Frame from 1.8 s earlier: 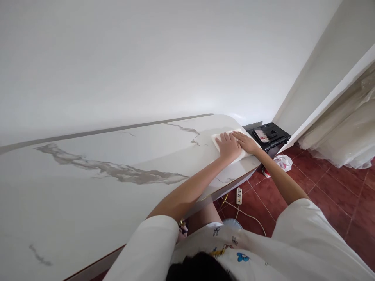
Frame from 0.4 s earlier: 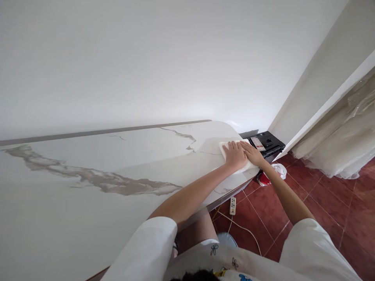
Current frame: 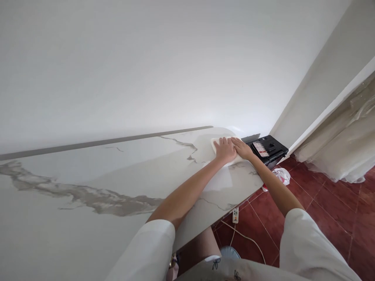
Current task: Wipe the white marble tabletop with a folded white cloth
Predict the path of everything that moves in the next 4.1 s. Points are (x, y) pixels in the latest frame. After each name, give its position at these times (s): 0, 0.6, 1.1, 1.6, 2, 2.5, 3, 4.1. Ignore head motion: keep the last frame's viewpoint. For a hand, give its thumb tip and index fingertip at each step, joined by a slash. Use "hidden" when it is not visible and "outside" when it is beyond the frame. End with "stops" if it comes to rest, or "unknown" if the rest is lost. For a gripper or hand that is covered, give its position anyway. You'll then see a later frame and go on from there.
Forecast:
folded white cloth: (226, 151) (215, 140) (213, 137) (217, 136) (220, 138) (229, 146) (238, 155) (176, 219)
left hand: (233, 146)/(229, 139) (221, 135)/(218, 130) (220, 132)/(217, 127) (223, 131)/(219, 127) (226, 134)/(223, 130) (235, 142)/(232, 137) (245, 151)/(240, 144) (174, 220)/(179, 194)
right hand: (234, 145)/(228, 140) (223, 135)/(218, 130) (222, 132)/(216, 127) (225, 131)/(220, 127) (228, 133)/(223, 129) (236, 141)/(230, 135) (245, 150)/(239, 144) (184, 212)/(182, 191)

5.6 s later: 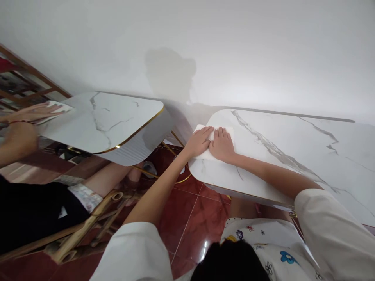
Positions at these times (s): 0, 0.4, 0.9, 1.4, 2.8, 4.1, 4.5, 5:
folded white cloth: (212, 143) (219, 129) (223, 119) (230, 117) (221, 142) (218, 164) (228, 149) (231, 127)
left hand: (209, 140)/(214, 129) (217, 126)/(222, 117) (219, 117)/(224, 110) (227, 113)/(232, 108) (219, 138)/(225, 128) (216, 161)/(221, 146) (226, 145)/(230, 134) (230, 124)/(234, 117)
right hand: (211, 141)/(215, 130) (219, 126)/(223, 118) (223, 116)/(225, 110) (231, 114)/(234, 108) (221, 140)/(226, 128) (219, 164)/(219, 148) (229, 146)/(229, 135) (234, 124)/(233, 117)

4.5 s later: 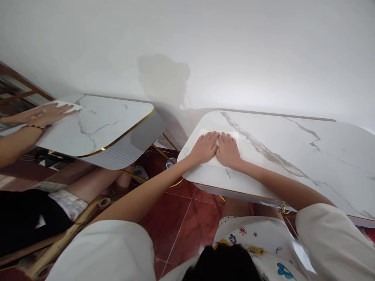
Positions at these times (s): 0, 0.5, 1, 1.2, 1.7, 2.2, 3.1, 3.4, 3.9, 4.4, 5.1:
folded white cloth: (217, 149) (220, 128) (222, 119) (224, 117) (229, 116) (233, 124) (222, 146) (218, 152) (216, 162) (226, 168) (234, 143)
left hand: (215, 145)/(219, 134) (219, 125)/(224, 118) (220, 115)/(225, 110) (222, 114)/(226, 109) (228, 114)/(232, 109) (231, 121)/(235, 114) (219, 142)/(225, 132) (217, 148)/(222, 137) (214, 159)/(219, 145) (223, 166)/(227, 152) (232, 139)/(235, 130)
right hand: (218, 146)/(218, 135) (223, 125)/(223, 118) (225, 116)/(224, 110) (225, 115)/(226, 109) (232, 114)/(231, 109) (234, 121)/(236, 114) (223, 144)/(225, 133) (220, 150)/(222, 138) (218, 161)/(219, 147) (229, 170)/(229, 153) (235, 141)/(235, 131)

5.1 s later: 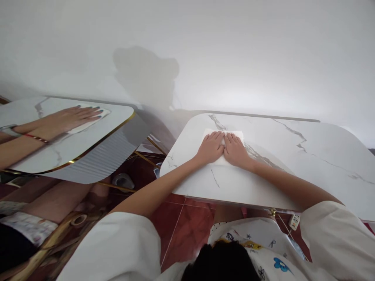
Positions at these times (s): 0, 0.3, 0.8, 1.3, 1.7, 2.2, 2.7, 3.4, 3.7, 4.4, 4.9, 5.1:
folded white cloth: (223, 148) (223, 136) (223, 124) (232, 120) (234, 120) (235, 126) (230, 138) (217, 161) (213, 174) (225, 179) (228, 145) (228, 136)
left hand: (221, 144)/(224, 134) (221, 133)/(224, 124) (221, 121)/(224, 115) (231, 117)/(233, 112) (232, 119)/(236, 114) (234, 124)/(238, 118) (228, 135)/(233, 127) (215, 159)/(220, 146) (210, 171)/(216, 155) (223, 176)/(225, 160) (227, 142)/(230, 134) (226, 132)/(230, 125)
right hand: (224, 146)/(224, 135) (224, 134)/(223, 125) (225, 122)/(224, 115) (234, 118)/(232, 112) (236, 119)/(234, 113) (238, 125)/(237, 118) (233, 137)/(233, 127) (218, 162)/(220, 148) (213, 175)/(216, 157) (228, 180)/(226, 162) (231, 143)/(228, 133) (230, 133)/(228, 125)

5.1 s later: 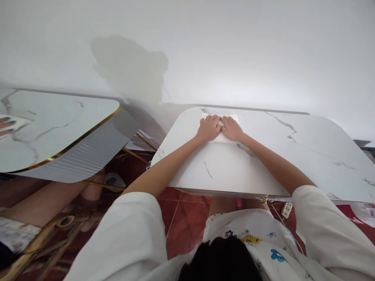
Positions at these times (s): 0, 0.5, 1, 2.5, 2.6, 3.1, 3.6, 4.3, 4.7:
folded white cloth: (221, 129) (220, 115) (228, 114) (228, 168) (231, 172) (240, 163) (235, 131) (233, 117) (239, 114)
left hand: (218, 124)/(222, 118) (219, 112)/(222, 107) (227, 109)/(230, 105) (226, 166)/(229, 151) (228, 169)/(230, 153) (239, 159)/(240, 145) (234, 128)/(237, 121) (233, 113)/(235, 108) (238, 110)/(241, 106)
right hand: (222, 126)/(221, 118) (223, 113)/(221, 107) (231, 111)/(228, 104) (233, 168)/(229, 153) (235, 171)/(231, 155) (243, 161)/(240, 147) (238, 129)/(236, 120) (236, 114)/(235, 108) (242, 111)/(240, 105)

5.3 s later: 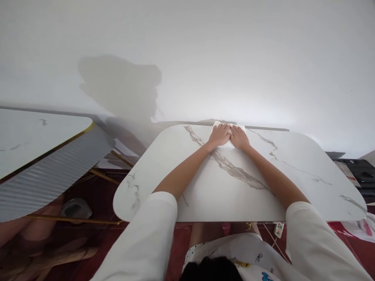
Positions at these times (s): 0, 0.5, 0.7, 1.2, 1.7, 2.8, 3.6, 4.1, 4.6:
folded white cloth: (229, 135) (230, 145) (228, 151) (223, 170) (221, 188) (229, 198) (226, 154) (224, 138) (222, 132)
left hand: (228, 133)/(231, 126) (228, 142)/(232, 136) (227, 148)/(231, 141) (221, 167)/(226, 155) (217, 185)/(222, 169) (227, 195)/(231, 177) (225, 151)/(228, 144) (223, 135)/(226, 129) (222, 129)/(224, 124)
right hand: (232, 134)/(230, 127) (232, 143)/(231, 135) (231, 150)/(230, 140) (227, 169)/(226, 156) (224, 187)/(223, 170) (233, 197)/(229, 179) (229, 152)/(227, 142) (226, 136)/(225, 129) (226, 130)/(224, 124)

